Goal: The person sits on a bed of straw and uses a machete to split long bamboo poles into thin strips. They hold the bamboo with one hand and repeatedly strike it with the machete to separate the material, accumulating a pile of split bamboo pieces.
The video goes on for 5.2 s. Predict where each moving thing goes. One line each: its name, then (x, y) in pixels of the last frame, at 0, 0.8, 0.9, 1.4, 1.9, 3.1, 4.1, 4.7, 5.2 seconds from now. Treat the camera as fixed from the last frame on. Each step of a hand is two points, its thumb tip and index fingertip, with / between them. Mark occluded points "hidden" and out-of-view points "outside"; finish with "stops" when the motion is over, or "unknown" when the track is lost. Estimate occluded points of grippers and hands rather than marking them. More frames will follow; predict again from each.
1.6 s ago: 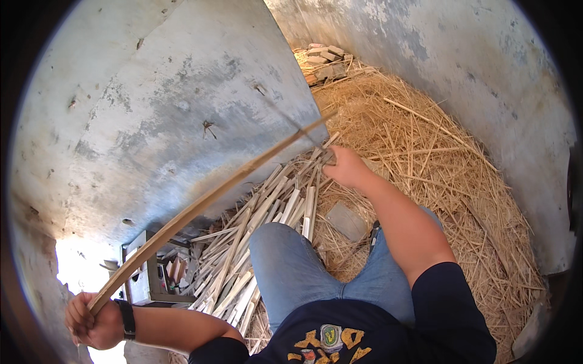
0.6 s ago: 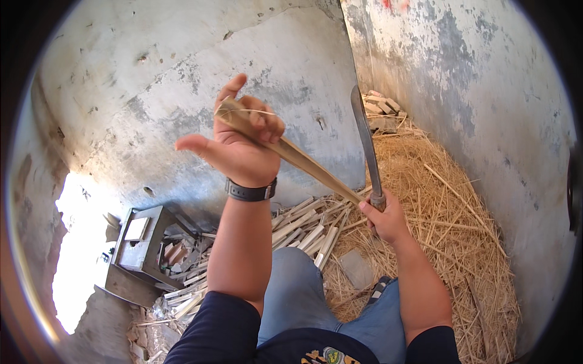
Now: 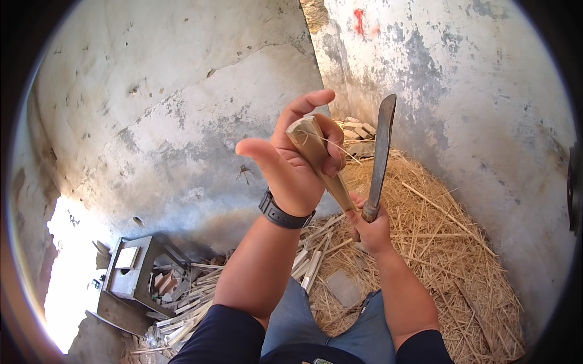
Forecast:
long bamboo strip: (333, 182) (419, 178) (422, 183) (384, 201) (272, 182) (268, 198) (258, 211) (262, 213) (261, 214)
machete: (381, 159) (447, 175) (450, 181) (429, 200) (411, 226) (311, 232) (288, 232) (281, 229) (288, 237)
left hand: (217, 154)/(323, 94) (333, 243)/(337, 255) (336, 251)/(340, 261) (262, 220)/(284, 212) (155, 149)/(179, 145) (201, 154)/(232, 163) (178, 166)/(204, 172) (180, 171)/(210, 176) (178, 173)/(207, 179)
right hand: (349, 212)/(359, 208) (416, 183)/(417, 188) (426, 183)/(423, 186) (438, 183)/(425, 182) (402, 214)/(400, 218) (317, 263)/(325, 257) (295, 265)/(300, 258) (299, 266)/(304, 260) (301, 274)/(305, 267)

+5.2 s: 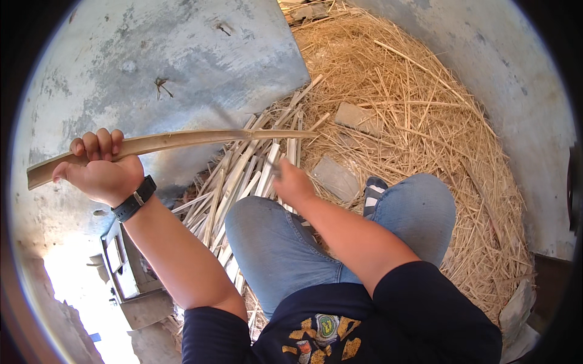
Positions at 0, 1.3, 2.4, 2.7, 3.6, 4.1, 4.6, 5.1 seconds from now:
long bamboo strip: (187, 138) (185, 149) (191, 150) (190, 154) (158, 167) (163, 160) (138, 211) (143, 214)
machete: (248, 140) (225, 149) (314, 152) (241, 149) (280, 71) (316, 58) (233, 131) (199, 152)
left hand: (49, 178)/(85, 146) (57, 193)/(87, 163) (59, 198)/(88, 171) (60, 200)/(87, 176) (87, 359)/(88, 344) outside/(88, 346) unknown
right hand: (282, 182)/(284, 171) (274, 179)/(274, 168) (307, 178)/(310, 170) (281, 179)/(283, 172) (320, 116)/(324, 106) (329, 104)/(333, 94) (279, 162)/(272, 140) (274, 175)/(264, 154)

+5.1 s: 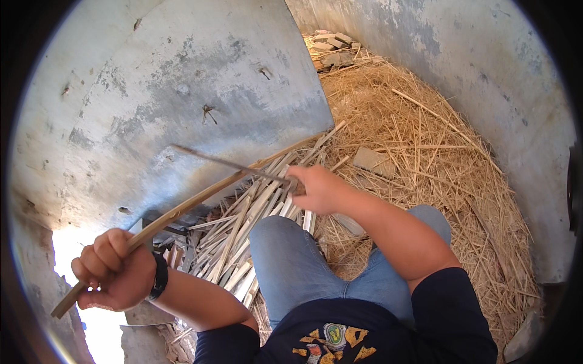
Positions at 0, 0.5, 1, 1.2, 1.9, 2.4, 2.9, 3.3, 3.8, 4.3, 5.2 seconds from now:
long bamboo strip: (202, 196) (220, 150) (230, 142) (238, 134) (243, 158) (246, 133) (233, 148) (237, 148) (244, 148) (243, 156) (249, 157)
machete: (244, 168) (274, 143) (319, 107) (318, 101) (339, 93) (286, 117) (284, 154) (266, 151) (269, 158) (269, 167) (296, 169)
left hand: (80, 303)/(98, 279) (124, 173)/(169, 150) (127, 165)/(177, 139) (120, 165)/(168, 136) (113, 177)/(158, 164) (135, 122)/(181, 113) (126, 146)/(168, 132) (126, 138)/(169, 125) (127, 135)/(165, 127) (127, 143)/(160, 136) (125, 148)/(156, 141)
right hand: (300, 195)/(294, 179) (305, 183)/(307, 166) (334, 149)/(338, 136) (335, 143)/(337, 131) (345, 132)/(350, 123) (307, 170)/(313, 158) (313, 198)/(315, 187) (296, 195)/(300, 184) (297, 201)/(302, 192) (304, 203)/(308, 195) (308, 206)/(313, 201)

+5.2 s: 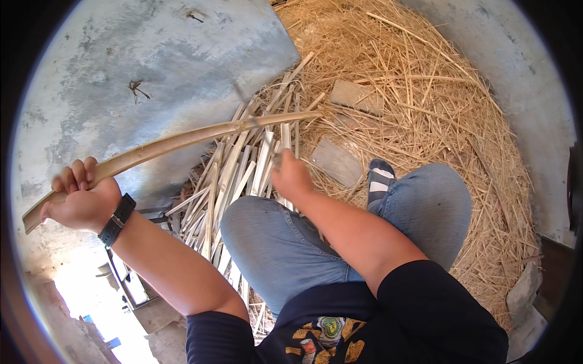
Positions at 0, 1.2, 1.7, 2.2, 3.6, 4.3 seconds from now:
long bamboo strip: (182, 139) (176, 131) (176, 131) (176, 129) (177, 143) (146, 132)
machete: (257, 125) (239, 123) (259, 123) (268, 131) (287, 122) (243, 52)
left hand: (40, 216)/(62, 183) (39, 205)/(57, 163) (42, 207)/(60, 167) (38, 207)/(57, 165) (47, 240)/(59, 198) (87, 342)/(81, 320)
right hand: (281, 168)/(286, 159) (266, 161)/(272, 149) (274, 162)/(279, 152) (283, 164)/(287, 154) (293, 164)/(300, 156) (290, 108)/(300, 94)

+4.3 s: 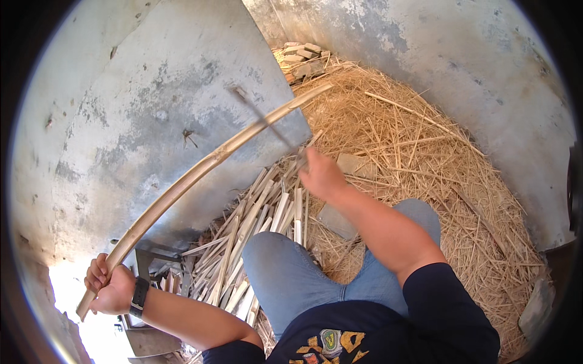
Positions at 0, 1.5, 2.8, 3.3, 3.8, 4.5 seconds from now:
long bamboo strip: (202, 169) (191, 176) (187, 176) (200, 195) (173, 203) (203, 161)
machete: (273, 129) (284, 122) (294, 121) (369, 120) (373, 87) (255, 140)
left hand: (85, 310)/(93, 286) (81, 333)/(83, 314) (81, 347)/(83, 328) (79, 353)/(84, 341) (71, 276)/(86, 241) (118, 182)/(160, 151)
right hand: (301, 169)/(308, 160) (320, 156)/(324, 148) (311, 153)/(315, 143) (358, 144)/(365, 141) (354, 117)/(362, 117) (293, 176)/(289, 159)

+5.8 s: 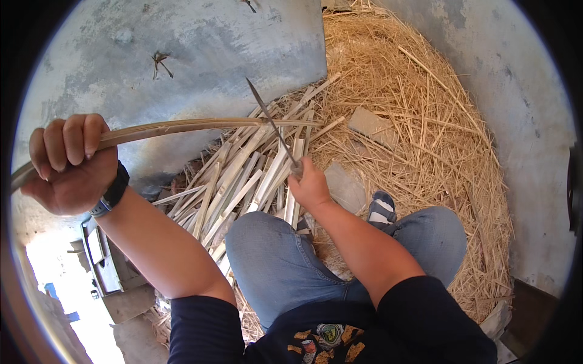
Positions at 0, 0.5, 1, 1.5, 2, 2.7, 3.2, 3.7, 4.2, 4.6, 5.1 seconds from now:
long bamboo strip: (182, 126) (130, 188) (180, 164) (199, 141) (198, 150) (189, 172) (199, 174) (177, 186) (129, 348) (127, 352) (230, 346)
machete: (278, 134) (326, 111) (290, 140) (313, 160) (338, 164) (339, 164) (332, 163) (324, 153) (332, 96) (386, 111) (379, 111)
right hand: (292, 176)/(299, 159) (315, 150)/(321, 145) (308, 186)/(317, 175) (318, 189)/(322, 181) (330, 192)/(338, 187) (337, 190)/(342, 181) (333, 192)/(339, 185) (324, 184)/(332, 177) (359, 130)/(362, 126) (412, 142)/(414, 138) (405, 142)/(407, 137)

